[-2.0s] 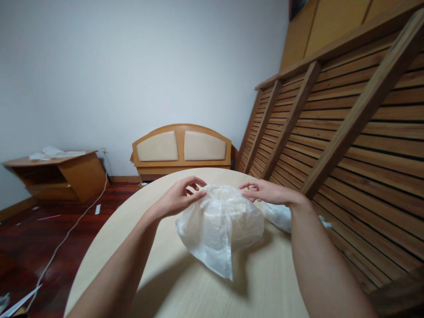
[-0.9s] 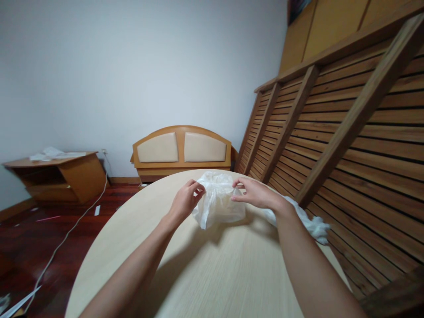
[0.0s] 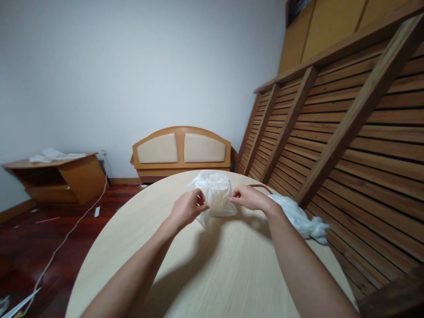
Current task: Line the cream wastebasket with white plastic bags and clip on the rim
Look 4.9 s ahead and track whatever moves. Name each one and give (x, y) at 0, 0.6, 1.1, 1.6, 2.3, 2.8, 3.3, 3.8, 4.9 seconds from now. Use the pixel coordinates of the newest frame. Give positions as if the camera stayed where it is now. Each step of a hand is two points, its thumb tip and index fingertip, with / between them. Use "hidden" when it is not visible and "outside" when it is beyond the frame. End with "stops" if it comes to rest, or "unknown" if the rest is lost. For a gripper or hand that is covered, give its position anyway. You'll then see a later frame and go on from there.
cream wastebasket: (216, 196) (216, 196) (216, 196) (216, 196) (216, 196) (216, 196) (216, 196) (213, 198) (213, 213)
open white plastic bag: (213, 194) (212, 196) (215, 199) (215, 202) (214, 200) (214, 200) (214, 199) (212, 202) (212, 221)
left hand: (209, 207)/(203, 203) (208, 213)/(203, 211) (202, 192)/(196, 197) (194, 191)/(193, 184) (198, 190)/(193, 186) (194, 194)/(192, 188) (194, 195)/(191, 193) (191, 185)/(193, 183) (193, 185)/(191, 188)
right hand: (230, 201)/(233, 204) (229, 196)/(230, 199) (232, 196)/(233, 189) (230, 192)/(230, 196) (225, 190)/(223, 182) (226, 183)/(223, 183) (225, 190)/(224, 183) (223, 198)/(222, 196) (227, 186)/(227, 190)

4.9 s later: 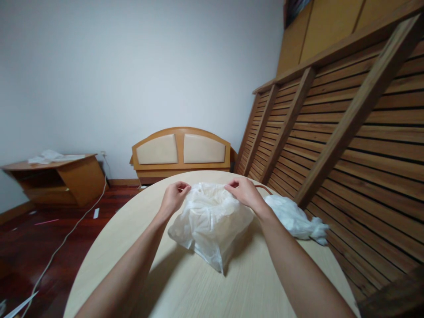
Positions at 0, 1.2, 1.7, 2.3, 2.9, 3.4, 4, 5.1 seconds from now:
cream wastebasket: (212, 214) (216, 221) (215, 221) (216, 225) (217, 228) (217, 227) (217, 228) (215, 221)
open white plastic bag: (211, 222) (216, 232) (216, 230) (217, 233) (219, 238) stops
left hand: (192, 186)/(190, 189) (202, 192)/(204, 188) (203, 193)/(206, 188) (200, 199)/(206, 194) (202, 201)/(206, 199) (207, 200)/(204, 188) (209, 206)/(207, 196) (201, 200)/(201, 203)

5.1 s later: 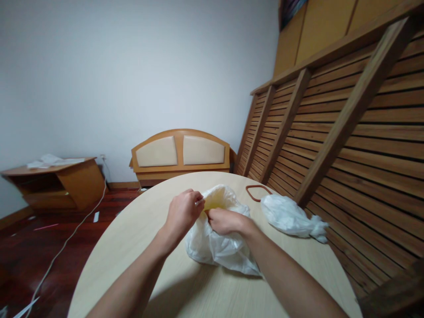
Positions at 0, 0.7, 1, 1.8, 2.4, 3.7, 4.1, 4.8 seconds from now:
cream wastebasket: (216, 221) (218, 221) (218, 222) (219, 223) (219, 222) (202, 212) (206, 205) (210, 203)
open white plastic bag: (220, 238) (222, 239) (223, 240) (224, 241) (224, 242) (203, 223) (206, 216) (205, 212)
left hand: (201, 201)/(201, 204) (204, 204)/(204, 206) (205, 205)/(205, 206) (205, 206)/(207, 207) (205, 203)/(204, 205) (188, 192)/(184, 198) (189, 181)/(186, 182) (179, 226)/(184, 221)
right hand: (209, 222)/(206, 226) (215, 228)/(210, 230) (218, 229)/(214, 230) unknown

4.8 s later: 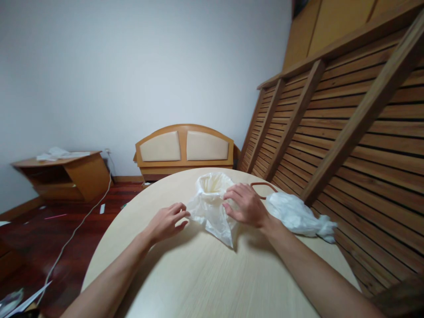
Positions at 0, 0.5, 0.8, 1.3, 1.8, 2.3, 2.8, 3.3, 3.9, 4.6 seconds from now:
cream wastebasket: (214, 200) (214, 200) (214, 200) (214, 200) (214, 200) (214, 200) (214, 200) (219, 203) (220, 205) (221, 209)
open white plastic bag: (213, 208) (216, 201) (216, 201) (216, 201) (215, 206) (219, 204) (222, 205) (222, 209) (222, 207) (224, 216)
left hand: (185, 220)/(189, 216) (190, 221)/(190, 222) (192, 226)/(190, 228) (193, 213)/(189, 214) (189, 217)/(186, 211) (192, 208)/(188, 194) (191, 201)/(186, 185) (213, 197)/(215, 196) (228, 205)/(229, 196) (225, 211)/(220, 210)
right hand: (224, 203)/(224, 201) (198, 237)/(200, 221) (206, 228)/(203, 228) (205, 233)/(201, 234) (201, 244)/(200, 244) (206, 249)/(199, 247) (221, 234)/(218, 234) (236, 214)/(236, 218) (235, 218)/(233, 205) (237, 208)/(241, 200)

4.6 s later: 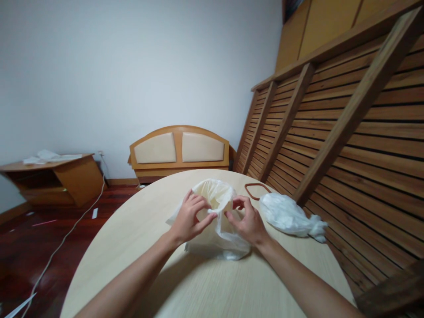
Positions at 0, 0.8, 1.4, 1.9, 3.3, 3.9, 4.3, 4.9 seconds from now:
cream wastebasket: (213, 212) (210, 216) (209, 216) (199, 211) (199, 211) (201, 212) (208, 217) (216, 222)
open white plastic bag: (214, 219) (211, 225) (210, 225) (199, 220) (199, 218) (200, 221) (205, 225) (212, 226)
left hand: (214, 214)/(210, 213) (210, 226)/(208, 226) (209, 225)/(208, 224) (190, 204)/(189, 205) (181, 196)/(183, 198) (193, 204)/(192, 206) (211, 224)/(209, 224) (226, 246)/(222, 243)
right hand: (227, 211)/(232, 202) (232, 211)/(232, 210) (229, 217)/(232, 219) (229, 222)/(226, 216) (228, 208)/(235, 196) (232, 210)/(235, 196) (224, 230)/(229, 232) (231, 206)/(226, 196)

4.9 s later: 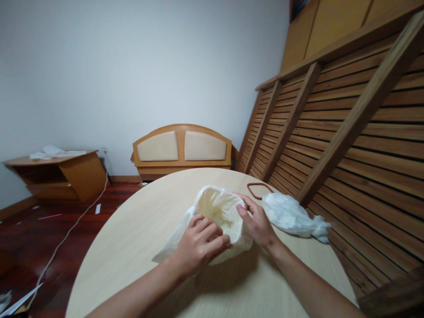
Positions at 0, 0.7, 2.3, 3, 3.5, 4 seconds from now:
cream wastebasket: (219, 220) (226, 226) (214, 231) (213, 232) (213, 228) (213, 225)
open white plastic bag: (216, 223) (224, 227) (211, 248) (208, 251) (213, 247) (218, 248)
left hand: (230, 243)/(227, 240) (245, 261)/(240, 235) (206, 200)/(204, 208) (211, 200)/(210, 202) (202, 197)/(202, 198) (208, 197)/(208, 197)
right hand: (236, 204)/(230, 195) (226, 201)/(229, 210) (223, 197)/(214, 199) (218, 197)/(221, 209) (220, 190)/(215, 193) (210, 214)/(210, 209)

